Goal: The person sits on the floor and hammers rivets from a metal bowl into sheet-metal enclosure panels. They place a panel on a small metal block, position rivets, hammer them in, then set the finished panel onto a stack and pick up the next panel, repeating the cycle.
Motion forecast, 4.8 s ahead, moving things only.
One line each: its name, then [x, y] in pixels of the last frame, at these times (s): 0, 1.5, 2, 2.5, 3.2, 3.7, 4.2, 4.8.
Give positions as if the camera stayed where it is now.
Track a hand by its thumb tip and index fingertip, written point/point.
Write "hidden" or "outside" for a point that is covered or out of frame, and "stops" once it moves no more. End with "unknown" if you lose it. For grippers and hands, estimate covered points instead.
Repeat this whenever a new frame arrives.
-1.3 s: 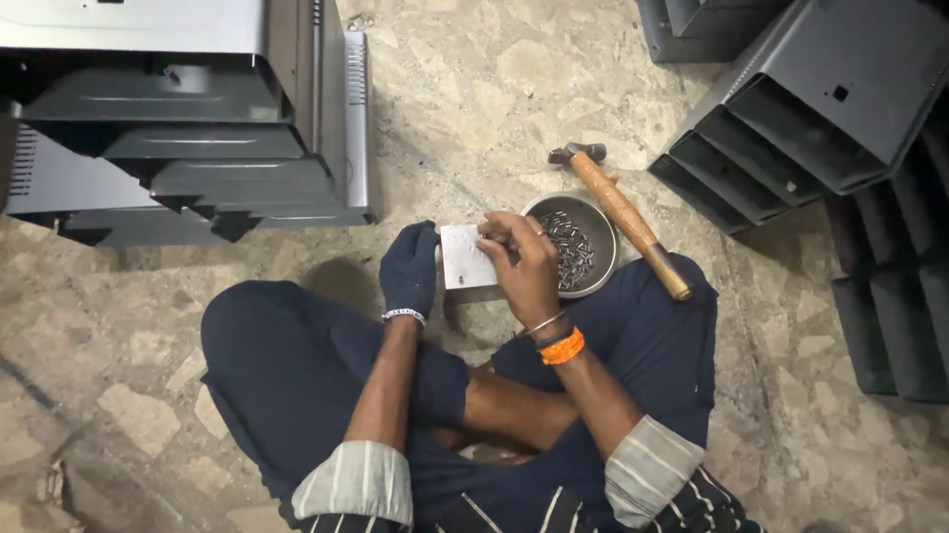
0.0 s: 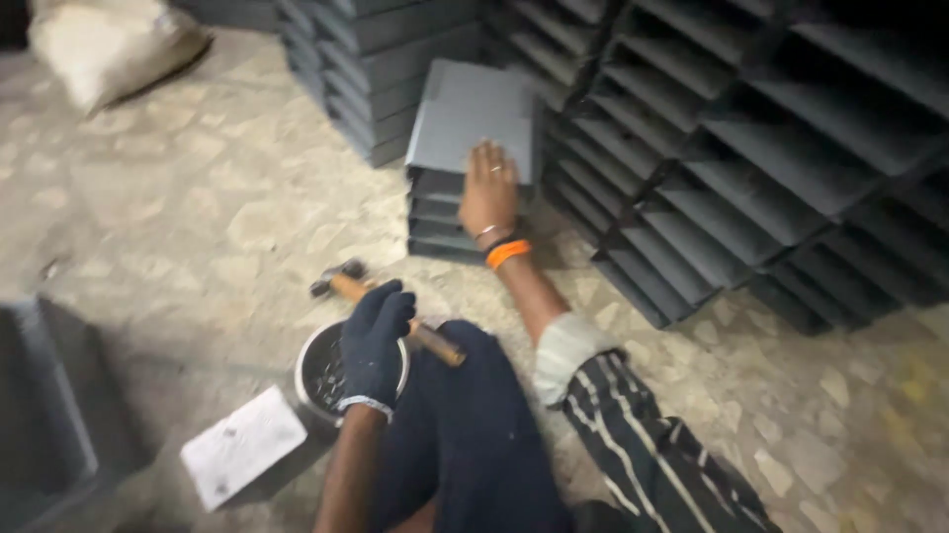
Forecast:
grey vented sheet-metal panel: [474, 121] [32, 434] [86, 478] [91, 473] [87, 471] [89, 467] [97, 462] [108, 456]
left hand: [401, 299]/[405, 286] [52, 477]/[68, 455] [116, 509]/[118, 462] [131, 501]/[125, 454] [126, 500]/[122, 457] [122, 498]/[125, 454] [123, 498]/[128, 455] [135, 488]/[143, 445]
right hand: [476, 190]/[477, 144] [257, 422]/[255, 359] [262, 476]/[267, 405] [267, 465]/[273, 399] [267, 459]/[273, 396] [271, 449]/[279, 392] [265, 452]/[274, 390] [275, 452]/[286, 389]

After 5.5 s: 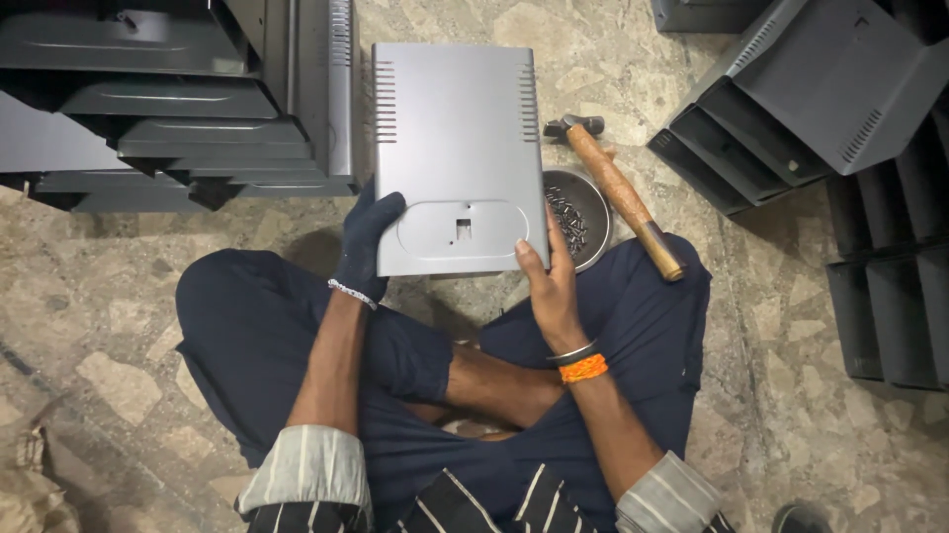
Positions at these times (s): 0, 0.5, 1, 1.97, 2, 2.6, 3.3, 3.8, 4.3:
wooden-handled hammer: [620, 192] [613, 182] [610, 177] [515, 305] [528, 288] [513, 302] [532, 295] [521, 293] [599, 178]
right hand: [522, 244]/[541, 202] [597, 181]/[621, 159] [594, 189]/[605, 183] [500, 331]/[518, 326] [505, 328]/[525, 320] [494, 322]/[507, 321] [510, 302]/[517, 316] [506, 310]/[525, 312] [599, 192]/[610, 166]

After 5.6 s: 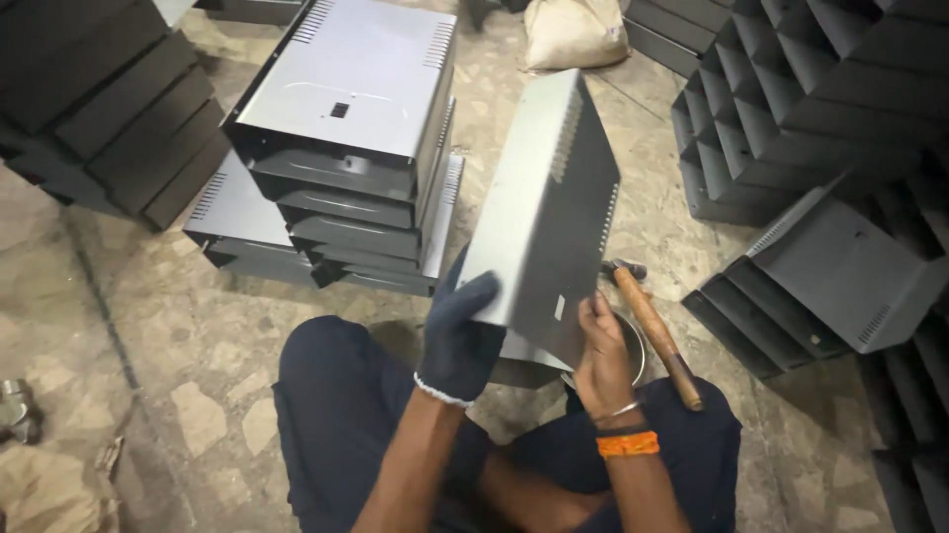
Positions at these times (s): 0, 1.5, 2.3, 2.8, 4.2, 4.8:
grey vented sheet-metal panel: [546, 219] [331, 78] [324, 91] stops
left hand: [478, 283]/[494, 240] [215, 125]/[219, 127] [487, 329]/[488, 328] [497, 344]/[494, 332] stops
right hand: [585, 304]/[579, 277] [422, 94]/[417, 71] [578, 378]/[593, 352] [591, 367]/[588, 363] [518, 364]/[518, 356] [579, 356]/[587, 356]

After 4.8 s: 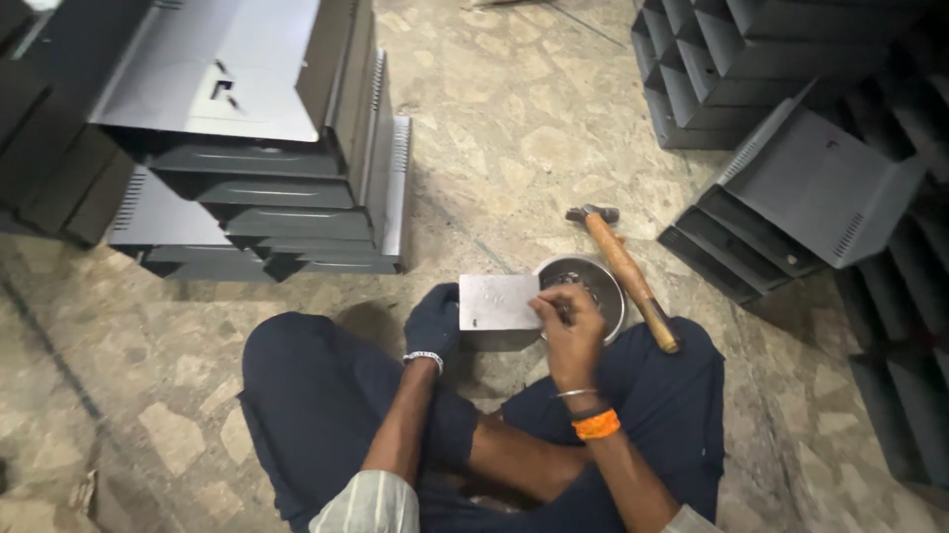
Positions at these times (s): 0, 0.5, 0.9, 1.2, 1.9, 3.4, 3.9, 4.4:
grey vented sheet-metal panel: [819, 178] [819, 178] [819, 178] [819, 178] [837, 193] [507, 155] [519, 219] [500, 260]
small metal rivet: [531, 302] [497, 295] [496, 300] [502, 302] [502, 302] hidden hidden hidden
left hand: [452, 302]/[458, 289] [454, 300]/[456, 289] [455, 300]/[454, 288] [446, 296]/[447, 285] [458, 297]/[454, 286] [480, 235]/[430, 197] [442, 241]/[442, 224] [430, 288]/[436, 269]
right hand: [535, 302]/[543, 300] [500, 300]/[509, 272] [499, 306]/[510, 279] [623, 288]/[630, 275] [738, 259]/[753, 230] [610, 223]/[702, 151] [582, 304]/[588, 276] [566, 346]/[568, 320]

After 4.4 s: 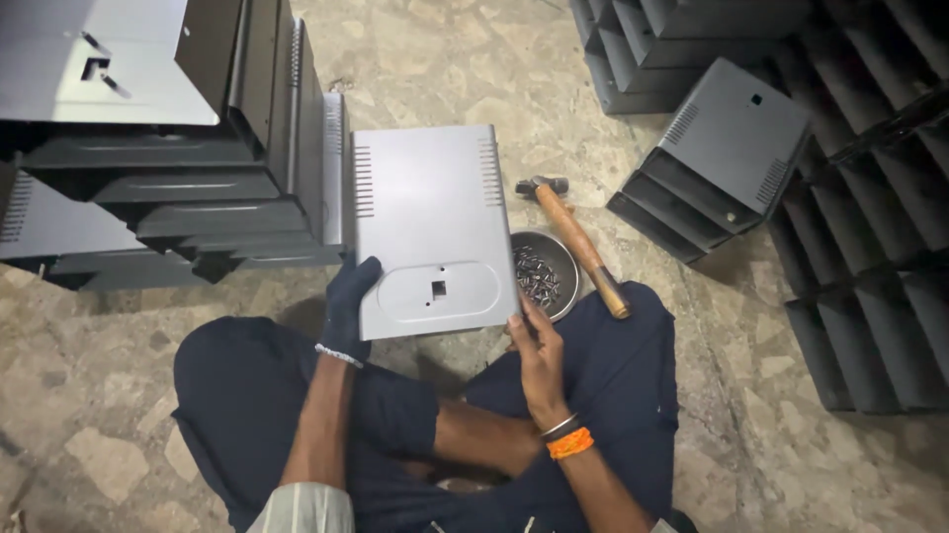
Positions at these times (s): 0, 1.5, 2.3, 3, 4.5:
right hand: [513, 317]/[515, 291] [513, 313]/[514, 287] [512, 315]/[516, 291] [513, 311]/[517, 285] [572, 229]/[582, 212]

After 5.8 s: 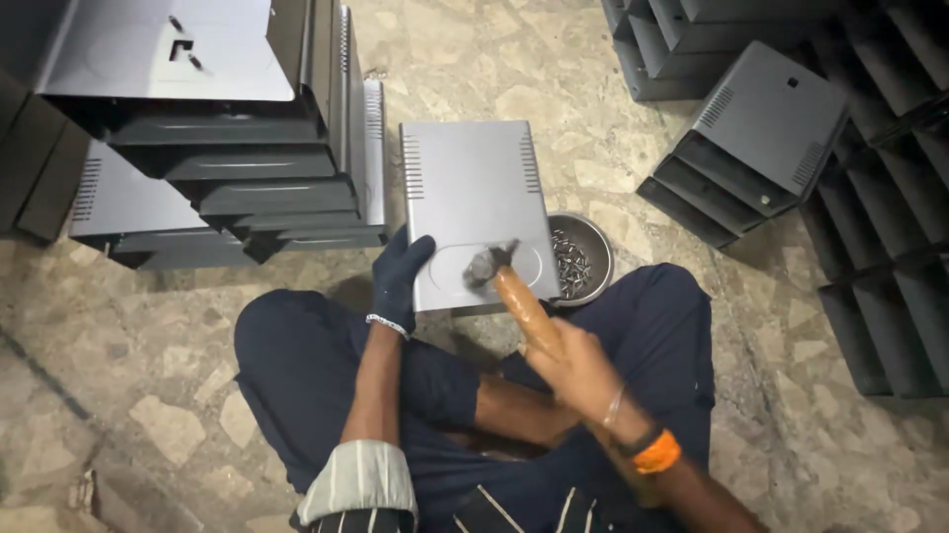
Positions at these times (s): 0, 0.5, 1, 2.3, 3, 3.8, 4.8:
wooden-handled hammer: [537, 326] [545, 322] [540, 314] [632, 229] [617, 232] stops
grey vented sheet-metal panel: [476, 212] [475, 213] [477, 218] [481, 221] [483, 222] outside outside
left hand: [427, 244]/[423, 222] [426, 242]/[420, 220] [429, 249]/[422, 227] [436, 250]/[431, 229] [430, 245]/[435, 228] outside [179, 228]/[128, 216]
right hand: [527, 348]/[531, 330] [530, 340]/[550, 331] [529, 337]/[548, 328] [608, 217]/[626, 199] [563, 244]/[547, 225] [266, 2]/outside [327, 225]/[337, 157]

